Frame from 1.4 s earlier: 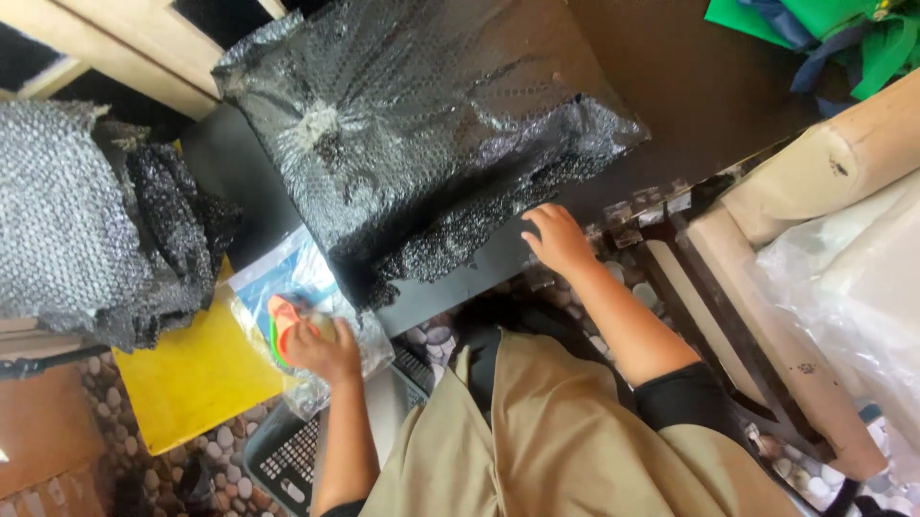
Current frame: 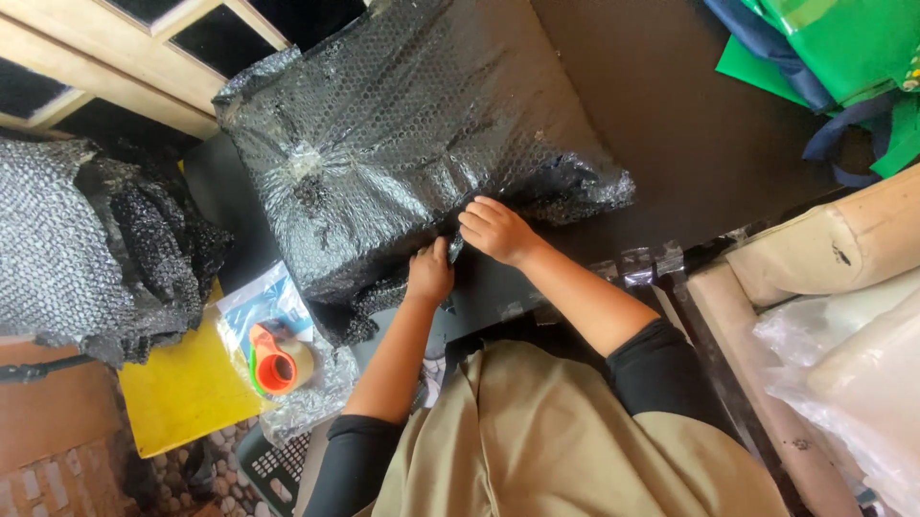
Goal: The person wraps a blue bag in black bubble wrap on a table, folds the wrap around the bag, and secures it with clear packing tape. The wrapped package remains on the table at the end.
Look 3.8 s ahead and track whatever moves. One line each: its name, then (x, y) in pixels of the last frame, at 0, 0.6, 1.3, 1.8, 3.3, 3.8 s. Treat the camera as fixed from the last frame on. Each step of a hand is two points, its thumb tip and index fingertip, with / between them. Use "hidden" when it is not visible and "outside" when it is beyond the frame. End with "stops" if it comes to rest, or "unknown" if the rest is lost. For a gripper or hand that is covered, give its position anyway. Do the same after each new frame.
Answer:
black bubble wrap package: (417, 151) (415, 147) (420, 141) (415, 134) (398, 131) (397, 128)
strip of clear tape: (700, 251) (700, 251) (700, 251) (656, 256) (433, 221) hidden
left hand: (451, 263)/(441, 244) (430, 234)/(426, 234) (427, 222)/(421, 218) (424, 221)/(420, 217) (420, 223)/(416, 221) (412, 230)/(407, 211)
right hand: (457, 222)/(455, 223) (454, 219)/(453, 202) (510, 212)/(510, 201) (670, 252)/(682, 250) (433, 222)/(451, 220) (427, 215)/(424, 211)

